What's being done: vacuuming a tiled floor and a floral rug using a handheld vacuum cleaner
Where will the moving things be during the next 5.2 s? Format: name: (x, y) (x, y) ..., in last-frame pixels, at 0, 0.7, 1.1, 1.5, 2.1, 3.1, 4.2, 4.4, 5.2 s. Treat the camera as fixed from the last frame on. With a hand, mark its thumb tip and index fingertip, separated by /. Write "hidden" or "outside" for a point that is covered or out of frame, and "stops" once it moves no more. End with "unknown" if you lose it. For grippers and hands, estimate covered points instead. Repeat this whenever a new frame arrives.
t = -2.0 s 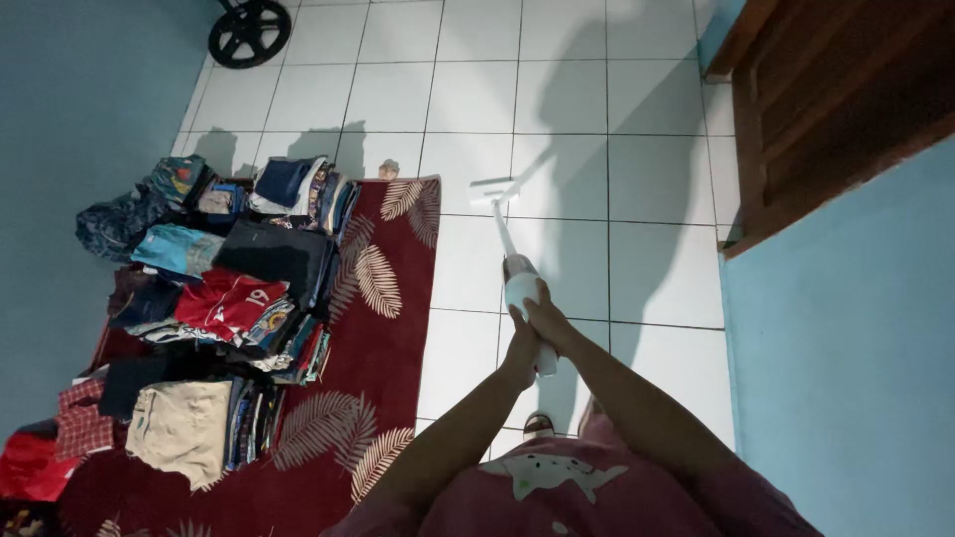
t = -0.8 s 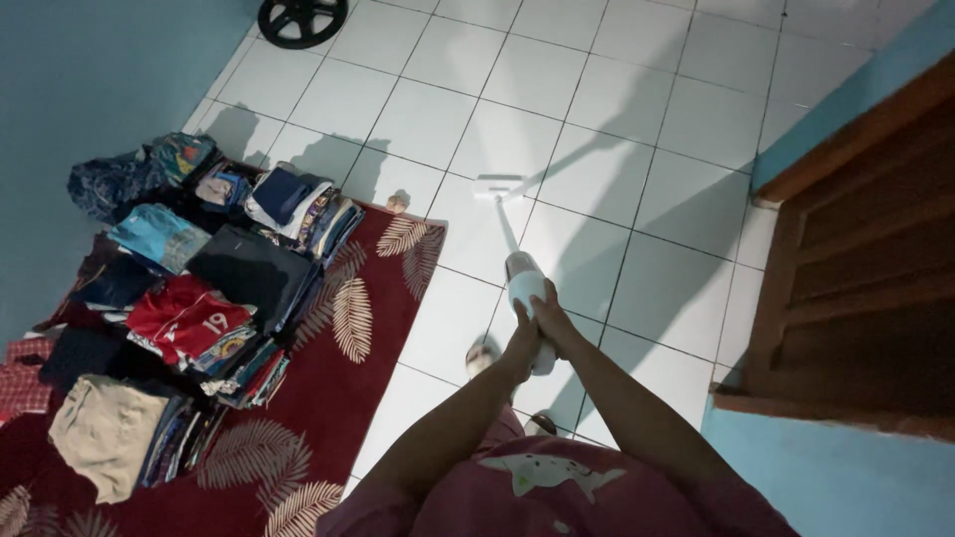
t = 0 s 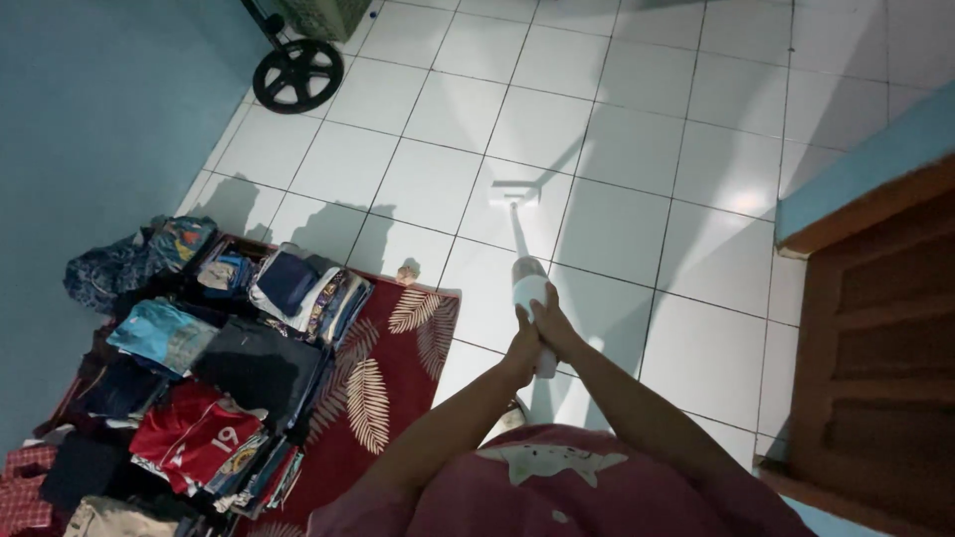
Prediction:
white handheld stick vacuum cleaner: (527, 270) (539, 194) (542, 152) (552, 123) (539, 96) (517, 38) (523, 9) (524, 23) (562, 55)
left hand: (522, 307)/(553, 321) (535, 231)/(569, 236) (550, 184)/(582, 184) (561, 157)/(596, 152) (565, 119)/(575, 121) (538, 62)/(553, 53) (563, 15)/(544, 19) (569, 21)/(553, 29) (555, 99)/(538, 106)
right hand: (532, 300)/(549, 282) (539, 226)/(552, 205) (553, 179)/(558, 160) (564, 152)/(563, 132) (555, 122)/(552, 106) (531, 63)/(524, 47) (543, 8)/(545, 22) (547, 26)/(549, 37) (596, 49)/(581, 38)

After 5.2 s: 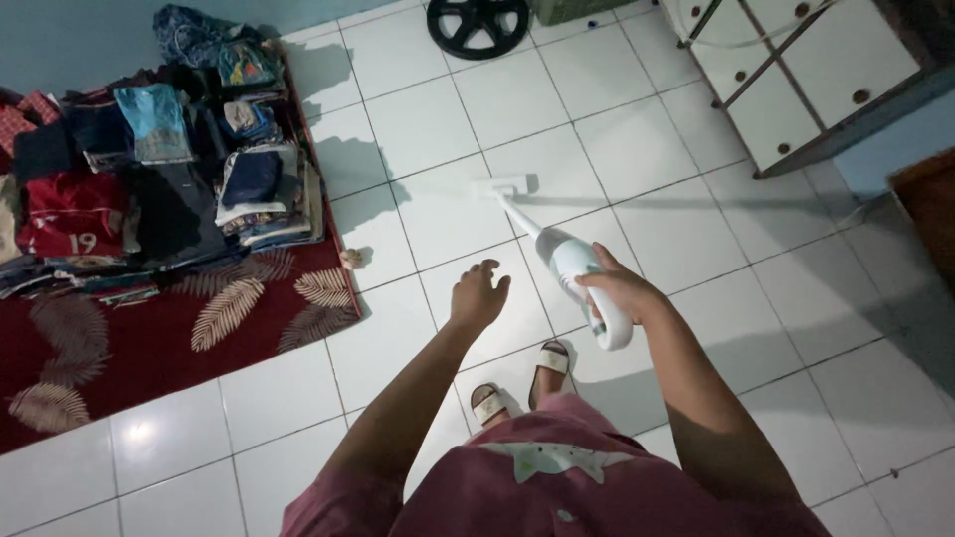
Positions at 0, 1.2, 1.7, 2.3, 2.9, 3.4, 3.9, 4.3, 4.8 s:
white handheld stick vacuum cleaner: (554, 246) (546, 132) (557, 102) (557, 101) (526, 46) (537, 68) (551, 81) (564, 97) (517, 81)
left hand: (506, 279)/(494, 265) (498, 213)/(469, 200) (502, 190)/(475, 179) (510, 176)/(485, 165) (505, 143)/(481, 129) (497, 150)/(465, 132) (498, 149)/(456, 127) (491, 164)/(449, 141) (460, 163)/(418, 140)
right hand: (578, 280)/(596, 245) (593, 147)/(584, 116) (604, 123)/(601, 97) (608, 131)/(594, 100) (558, 77)/(559, 46) (584, 98)/(577, 66) (611, 114)/(599, 79) (645, 122)/(614, 87) (580, 120)/(558, 80)

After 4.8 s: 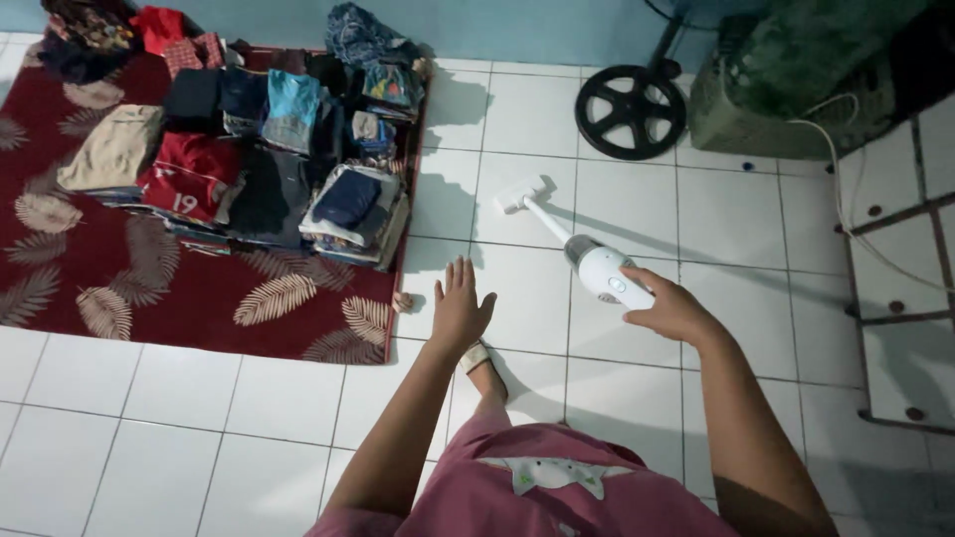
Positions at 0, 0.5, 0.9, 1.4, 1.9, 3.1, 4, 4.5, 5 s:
white handheld stick vacuum cleaner: (580, 251) (549, 184) (548, 129) (542, 97) (527, 70) (571, 189) (588, 205) (568, 177) (547, 162)
left hand: (493, 296)/(464, 258) (487, 239)/(460, 198) (495, 207)/(469, 168) (494, 183)/(466, 149) (477, 175)/(450, 148) (512, 236)/(491, 200) (506, 257)/(481, 225) (512, 251)/(485, 222) (507, 240)/(477, 211)
right hand: (626, 320)/(623, 267) (579, 243)/(582, 200) (569, 184)/(578, 147) (560, 143)/(566, 110) (549, 118)/(548, 84) (609, 257)/(601, 211) (670, 257)/(632, 217) (634, 226)/(598, 194) (596, 216)/(572, 173)

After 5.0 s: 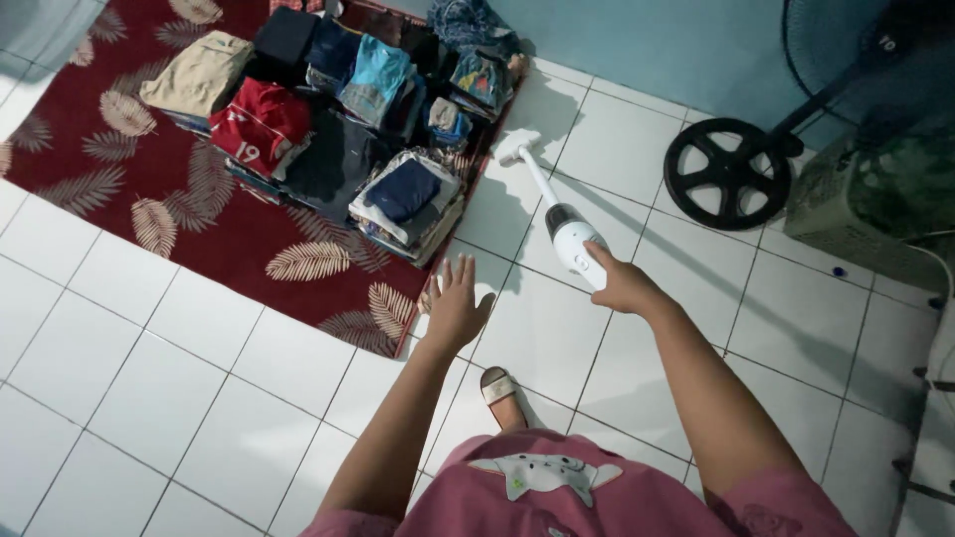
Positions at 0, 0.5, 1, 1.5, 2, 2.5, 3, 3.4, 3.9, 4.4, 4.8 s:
white handheld stick vacuum cleaner: (563, 221) (549, 261) (548, 341) (509, 346) (494, 355) (512, 479) (477, 506) (506, 464) outside (503, 533) (434, 462)
left hand: (493, 298)/(468, 256) (490, 319)/(465, 278) (477, 349)/(445, 312) (440, 402)/(400, 371) (425, 442)/(386, 411) (414, 505)/(379, 464) outside/(360, 522) outside outside outside outside
right hand: (600, 300)/(588, 240) (598, 344)/(580, 286) (636, 427)/(594, 363) (580, 424)/(554, 359) (543, 428)/(545, 366) outside/(564, 491) outside/(527, 523) outside/(570, 489) outside outside (485, 531)/(478, 459)

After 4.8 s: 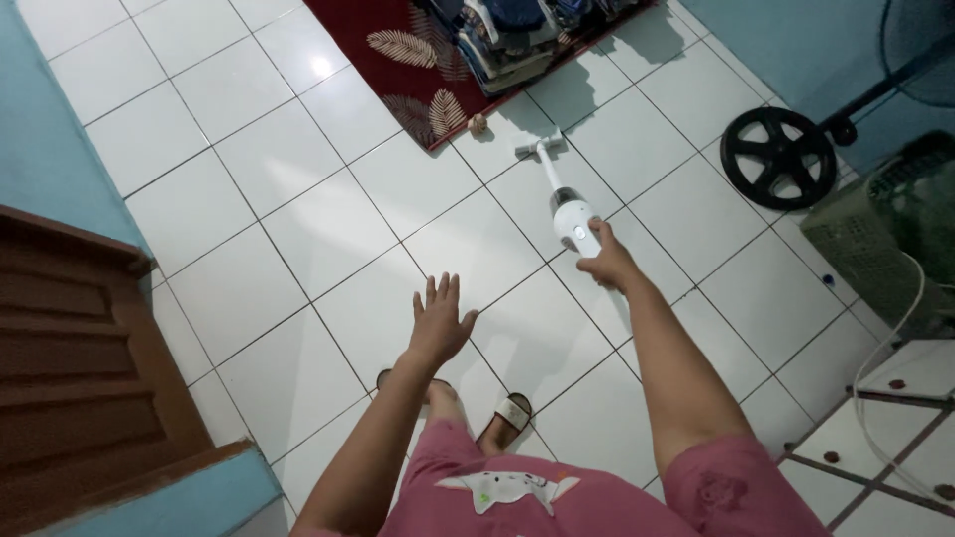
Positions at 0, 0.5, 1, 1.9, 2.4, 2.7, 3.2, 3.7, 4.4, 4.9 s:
white handheld stick vacuum cleaner: (566, 203) (605, 290) (569, 263) (542, 243) (548, 229) (515, 188) (479, 133) (488, 66) (491, 50) (492, 52)
left hand: (475, 313)/(453, 275) (504, 337)/(485, 297) (490, 336)/(472, 296) (473, 307)/(453, 270) (469, 287)/(449, 252) (446, 264)/(425, 231) (403, 213)/(382, 181) (417, 172)/(395, 143) (441, 121)/(419, 96) (441, 110)/(421, 86)
right hand: (579, 268)/(593, 225) (662, 378)/(660, 319) (629, 341)/(618, 282) (609, 318)/(592, 262) (620, 290)/(601, 237) (567, 236)/(572, 193) (532, 168)/(541, 132) (533, 106)/(546, 80) (527, 74)/(529, 104) (524, 85)/(522, 111)

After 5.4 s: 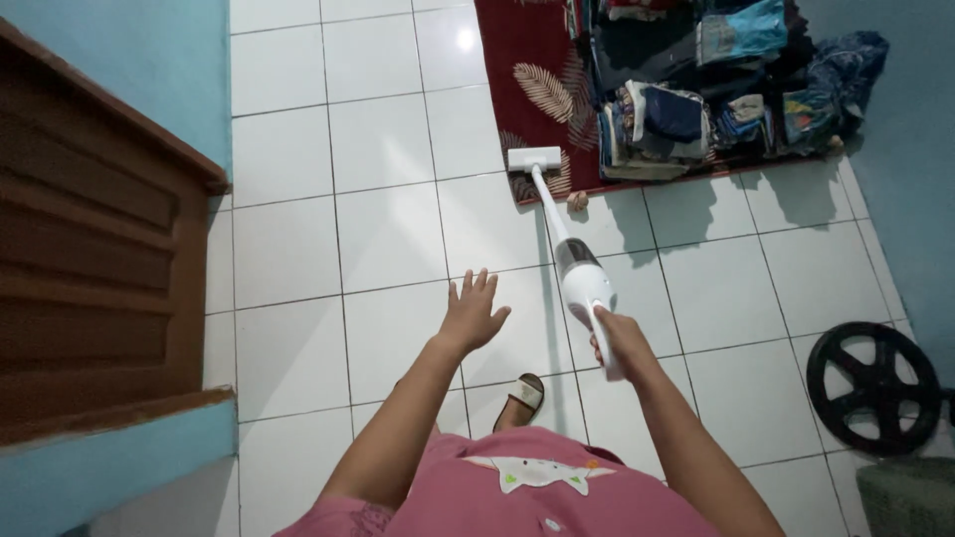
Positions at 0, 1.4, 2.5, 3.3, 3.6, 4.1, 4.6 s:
white handheld stick vacuum cleaner: (573, 257) (578, 216) (506, 78) (492, 57) (482, 35) (461, 8) outside
left hand: (506, 312)/(492, 274) (518, 288)/(495, 249) (448, 119)/(427, 86) (445, 80)/(420, 44) (439, 55)/(413, 20) (407, 36)/(382, 3) (362, 6)/outside
right hand: (597, 304)/(588, 327) (594, 284)/(599, 285) (528, 137)/(533, 136) (514, 113)/(519, 115) (505, 92)/(509, 96) (484, 69)/(490, 71) (442, 40)/(450, 42)

